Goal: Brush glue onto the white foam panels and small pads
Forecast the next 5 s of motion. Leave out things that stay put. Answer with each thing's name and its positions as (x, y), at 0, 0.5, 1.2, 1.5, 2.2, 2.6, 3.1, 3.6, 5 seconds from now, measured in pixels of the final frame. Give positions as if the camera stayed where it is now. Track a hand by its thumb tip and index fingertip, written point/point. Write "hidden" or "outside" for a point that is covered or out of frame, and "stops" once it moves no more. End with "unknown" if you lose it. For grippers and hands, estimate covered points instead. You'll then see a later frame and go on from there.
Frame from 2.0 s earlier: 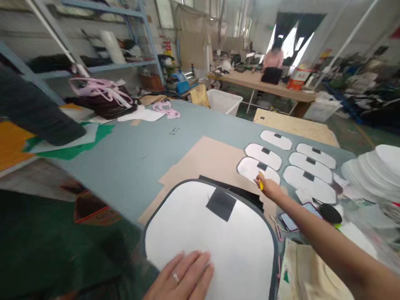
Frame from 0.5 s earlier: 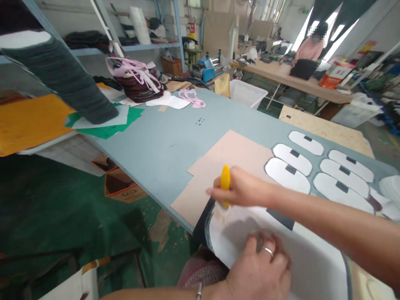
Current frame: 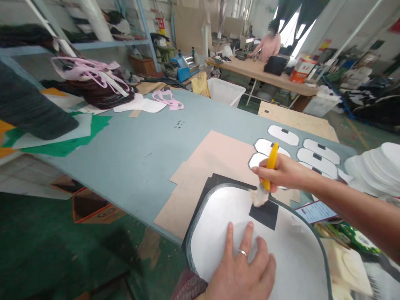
yellow-handled glue brush: (267, 173) (257, 166) (376, 229) outside outside outside outside (185, 206) (284, 154)
white foam panel with black patch: (258, 163) (258, 163) (258, 163) (258, 163) (258, 163) (258, 163) (258, 163) (258, 163) (271, 169)
white foam panel with black patch: (256, 246) (257, 245) (252, 248) (251, 247) (256, 246) (260, 247) (261, 251) (257, 257) hidden
tall stack of dark-edged foam panels: (255, 252) (256, 250) (252, 255) (250, 253) (255, 254) (258, 254) (259, 259) (256, 263) hidden
left hand: (270, 275)/(271, 256) (268, 275)/(275, 256) outside/(281, 263) outside/(282, 262) outside/(284, 266) (266, 298)/(287, 267) outside/(286, 273) outside/(273, 275) unknown
right hand: (251, 172)/(265, 186) (244, 165)/(252, 178) (353, 210)/(351, 227) (384, 289)/outside outside outside (393, 265)/(377, 286) (179, 219)/(192, 215) (280, 161)/(282, 158)

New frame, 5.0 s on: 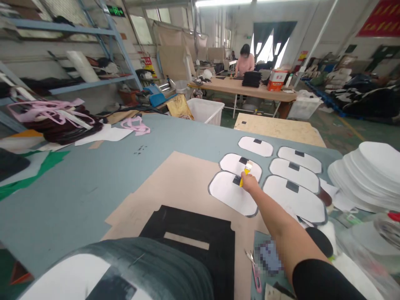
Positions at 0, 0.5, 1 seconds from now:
yellow-handled glue brush: (245, 173) (248, 163) (233, 165)
white foam panel with black patch: (233, 193) (237, 180) (233, 189)
right hand: (240, 183)/(243, 178) (243, 171)/(246, 167) (221, 179)/(226, 172)

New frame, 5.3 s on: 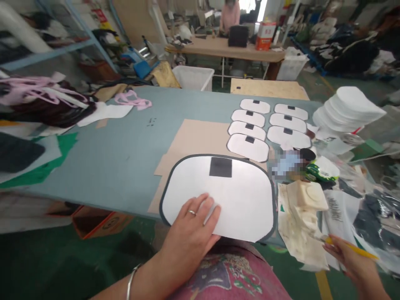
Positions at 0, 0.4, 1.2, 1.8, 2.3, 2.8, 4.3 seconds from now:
yellow-handled glue brush: (342, 247) (301, 214) (195, 130) (164, 140) (218, 133) (286, 162) outside
white foam panel with black patch: (217, 198) (214, 205) (207, 201) (206, 195) (208, 197) (209, 196) (211, 194)
tall stack of dark-edged foam panels: (217, 204) (214, 212) (205, 206) (204, 199) (208, 201) (208, 201) (210, 199)
left hand: (218, 230)/(220, 209) (213, 237)/(215, 214) (211, 229)/(209, 214) (210, 218)/(210, 203) (217, 223)/(216, 202) (220, 233)/(222, 204) (218, 225)/(228, 205)

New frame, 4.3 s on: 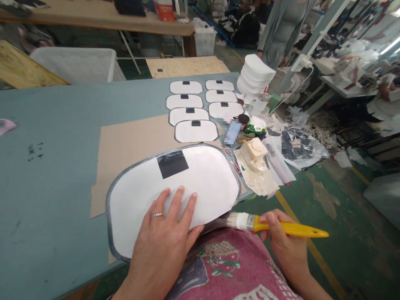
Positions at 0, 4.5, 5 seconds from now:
yellow-handled glue brush: (275, 226) (259, 134) (272, 160)
white foam panel with black patch: (173, 197) (193, 143) (193, 143)
right hand: (268, 212)/(262, 221) (255, 131)/(251, 137) (275, 156)/(275, 157)

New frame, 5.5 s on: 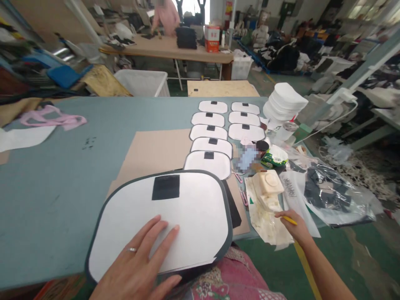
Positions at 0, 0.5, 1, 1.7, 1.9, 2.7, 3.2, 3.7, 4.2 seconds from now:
yellow-handled glue brush: (284, 218) (295, 223) (94, 217) (32, 211) (14, 210) (182, 153) (216, 157) (226, 167) outside
white foam panel with black patch: (159, 227) (161, 231) (155, 246) (150, 242) (153, 235) (153, 234) (158, 232) (156, 230) (154, 233)
tall stack of dark-edged foam panels: (164, 231) (164, 237) (154, 254) (149, 250) (152, 242) (152, 239) (157, 238) (156, 236) (153, 241)
left hand: (174, 266)/(178, 231) (173, 272)/(174, 237) (161, 286)/(163, 251) (157, 276)/(160, 249) (163, 269)/(162, 246) (164, 265)/(164, 240) (178, 273)/(173, 238) (173, 267)/(174, 236) (169, 264)/(176, 236)
right hand: (284, 208)/(283, 208) (289, 218)/(291, 219) (72, 233)/(109, 237) unknown

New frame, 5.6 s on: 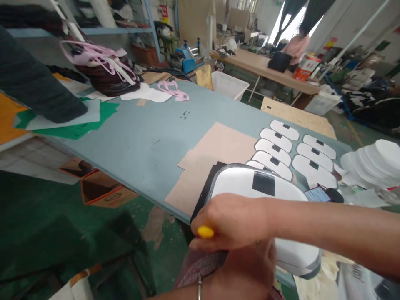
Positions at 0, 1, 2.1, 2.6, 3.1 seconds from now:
yellow-handled glue brush: (205, 232) outside hidden hidden (286, 224)
white foam panel with black patch: (266, 208) (245, 208) (241, 119) (248, 107) (248, 107)
tall stack of dark-edged foam panels: (264, 218) (264, 223) hidden hidden (248, 193)
left hand: (271, 250)/(271, 231) (271, 253)/(271, 242) (244, 103)/(244, 101) (248, 117)/(248, 115) (223, 143)/(227, 144)
right hand: (192, 253)/(209, 244) outside unknown

